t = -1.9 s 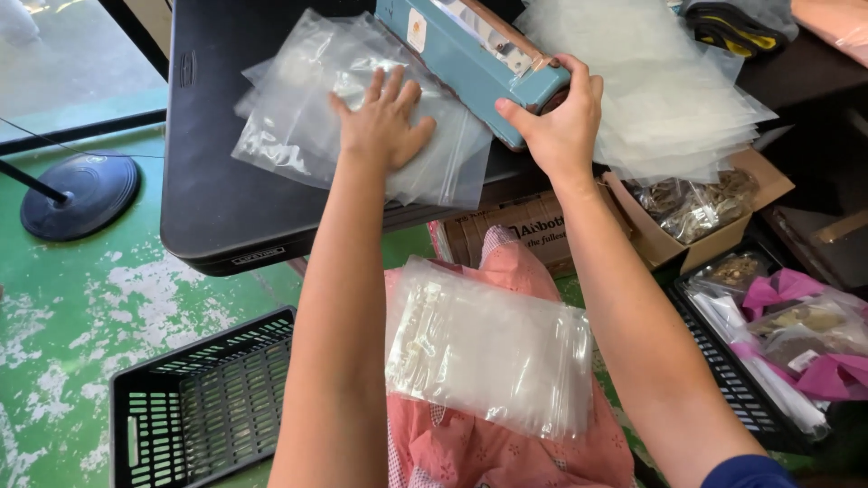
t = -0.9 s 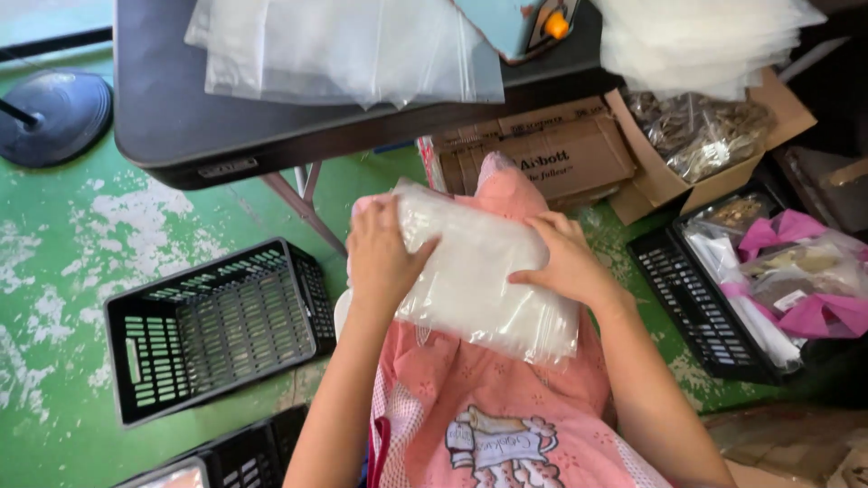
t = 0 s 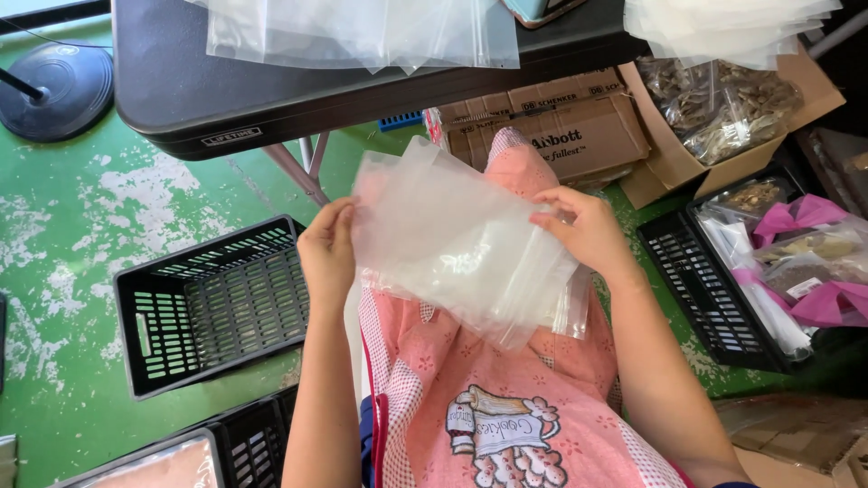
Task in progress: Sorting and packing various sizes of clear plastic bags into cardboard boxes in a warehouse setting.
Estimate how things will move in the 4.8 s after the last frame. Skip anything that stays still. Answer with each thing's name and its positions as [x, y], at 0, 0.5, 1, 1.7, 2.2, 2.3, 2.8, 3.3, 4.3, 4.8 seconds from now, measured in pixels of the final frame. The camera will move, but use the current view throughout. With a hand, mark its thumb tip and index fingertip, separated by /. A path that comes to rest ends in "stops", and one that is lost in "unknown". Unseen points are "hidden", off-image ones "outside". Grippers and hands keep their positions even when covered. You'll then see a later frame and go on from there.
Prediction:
clear zip bag: [461, 241] [461, 226] [826, 45] hidden hidden hidden hidden hidden hidden hidden
clear zip bag: hidden hidden hidden hidden [464, 243] [465, 242] [576, 179] outside hidden hidden
left hand: [346, 210]/[356, 200] [328, 202]/[336, 196] [576, 153]/[586, 115] [476, 193]/[463, 172] [394, 240]/[369, 211] [382, 232]/[370, 220] [452, 165]/[430, 120] outside [367, 243]/[349, 215] [395, 236]/[392, 232]
right hand: [537, 219]/[535, 200] [551, 228]/[550, 193] [813, 107]/[832, 86] [529, 233]/[546, 182] [516, 230]/[517, 201] [521, 223]/[520, 209] [671, 212]/[669, 196] outside [527, 250]/[550, 211] [553, 214]/[564, 195]

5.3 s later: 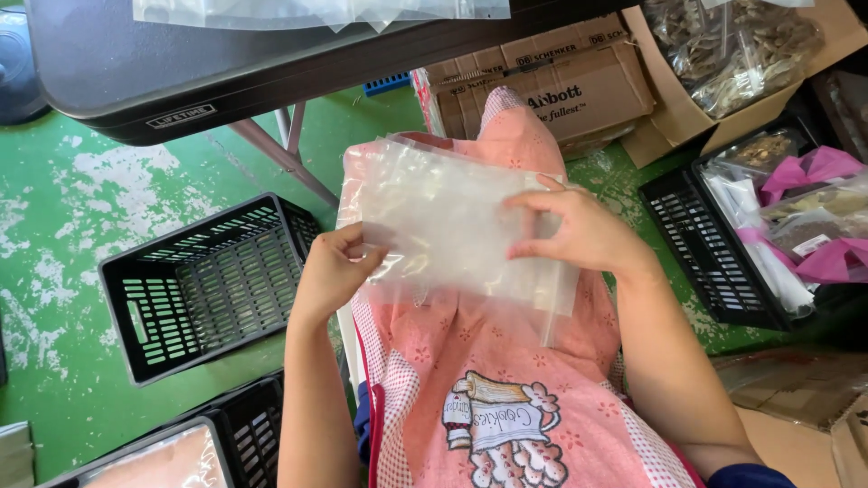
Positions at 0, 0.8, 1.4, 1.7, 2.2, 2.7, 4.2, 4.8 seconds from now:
clear zip bag: [461, 237] [461, 196] [447, 205] [443, 203] [462, 206] [448, 204] [648, 167] outside
left hand: [389, 252]/[393, 236] [332, 206]/[338, 201] [323, 196]/[332, 190] [321, 198]/[328, 197] [528, 244]/[490, 212] [516, 235]/[512, 232] [609, 294]/[611, 200] outside
right hand: [509, 254]/[501, 213] [542, 153]/[528, 171] [594, 193]/[586, 176] [572, 194]/[572, 181] [552, 198]/[551, 175] [511, 225]/[510, 214] [715, 215]/[679, 182] outside

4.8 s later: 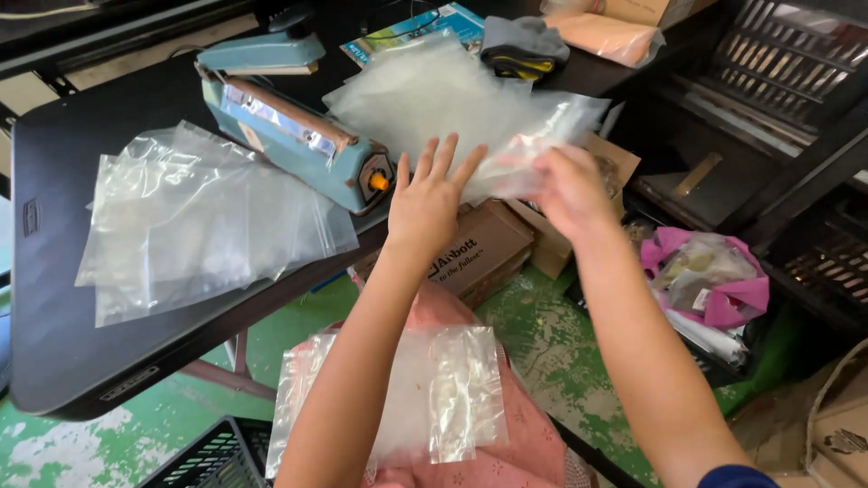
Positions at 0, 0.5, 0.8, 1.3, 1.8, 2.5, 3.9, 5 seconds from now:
small stack of clear zip bags: [400, 400] [400, 400] [391, 397] [407, 392] [408, 404] [398, 413] [495, 151] [470, 129]
thick stack of translucent bags: [427, 108] [427, 108] [427, 108] [427, 108] [427, 108] [427, 108] [427, 108] [464, 131]
left hand: [443, 213]/[482, 147] [442, 300]/[438, 300] [349, 418]/[279, 395] [347, 428]/[345, 411] [354, 402]/[315, 380] [313, 422]/[291, 392] [438, 156]/[359, 94] [432, 122]/[389, 124]
right hand: [534, 160]/[529, 148] [474, 300]/[467, 298] [441, 401]/[435, 343] [478, 361]/[462, 315] [451, 430]/[441, 437] [419, 433]/[417, 424] [529, 122]/[537, 47] [496, 112]/[513, 122]

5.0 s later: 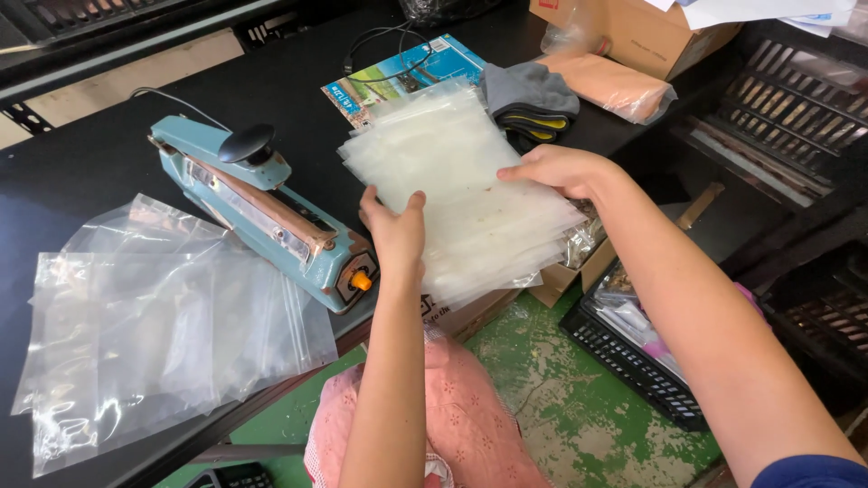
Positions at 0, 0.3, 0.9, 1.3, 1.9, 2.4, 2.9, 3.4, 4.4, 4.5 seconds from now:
thick stack of translucent bags: [454, 197] [463, 203] [464, 142] [453, 119] [505, 147] [738, 257] outside outside outside outside
left hand: [420, 191]/[373, 186] [442, 202]/[397, 203] [433, 183]/[351, 176] [414, 150]/[326, 124] [426, 104]/[327, 85] [707, 246]/[669, 232] outside outside outside outside
right hand: [490, 177]/[508, 179] [497, 188]/[508, 186] [521, 144]/[477, 76] [470, 121]/[453, 45] [527, 125]/[515, 110] [806, 317]/[829, 214] outside outside outside outside

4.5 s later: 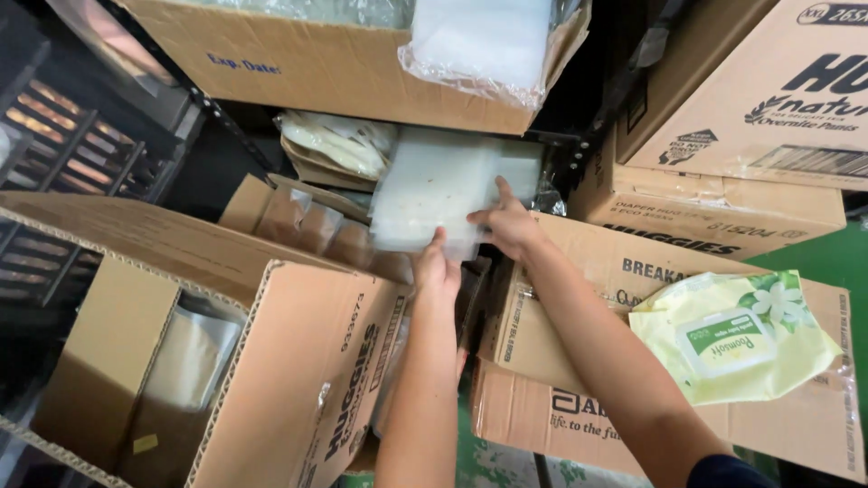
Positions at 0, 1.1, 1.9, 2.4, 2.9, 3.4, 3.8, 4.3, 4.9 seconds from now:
thick stack of translucent bags: [434, 192] [440, 164] stops
left hand: [442, 217]/[417, 226] [433, 258]/[443, 232] [431, 262]/[433, 252] [435, 264]/[440, 258] [425, 266]/[418, 258] [428, 268]/[430, 256] [416, 259]/[409, 244] [409, 258]/[392, 241] [416, 271]/[405, 244]
right hand: [463, 217]/[501, 181] [456, 228]/[458, 231] [457, 257]/[457, 247] [442, 255]/[447, 250] [389, 231]/[394, 240] [381, 225]/[383, 217] [347, 199]/[362, 222] [362, 214]/[357, 216] [404, 172]/[395, 163]

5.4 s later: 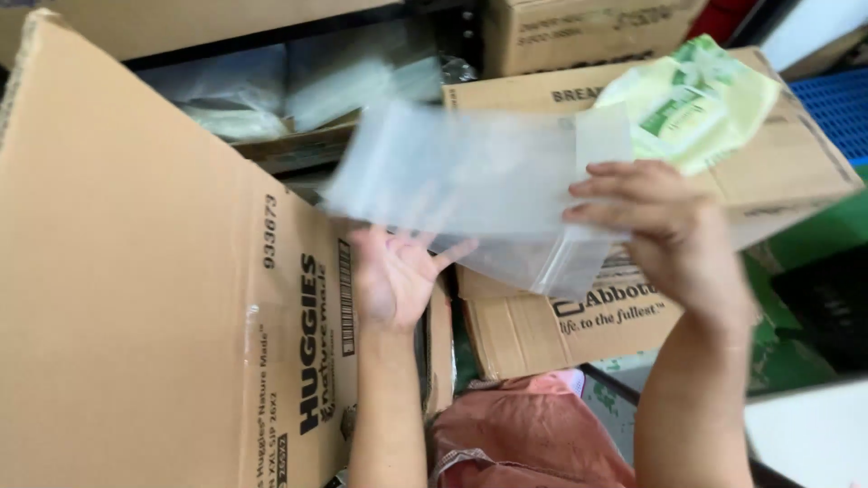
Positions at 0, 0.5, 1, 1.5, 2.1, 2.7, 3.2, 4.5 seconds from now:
clear zip bag with frosted band: [495, 224] [490, 276] [452, 285] [486, 305] [506, 345] [530, 405] [555, 412] [468, 301]
frosted zip bags: [481, 169] [570, 188] [637, 186] [644, 222] stops
left hand: [351, 232]/[398, 176] [436, 234]/[426, 204] [413, 309]/[373, 237] [435, 337]/[405, 262] [424, 324]/[399, 285] [455, 349]/[456, 326] [490, 375]/[507, 363] [306, 293]/[313, 291]
right hand: [641, 219]/[574, 215] [682, 276]/[627, 256] [688, 272]/[636, 237] [632, 323]/[632, 293] [561, 368]/[553, 359] [572, 310]/[572, 318] [557, 358]/[550, 345] [608, 333]/[602, 316]

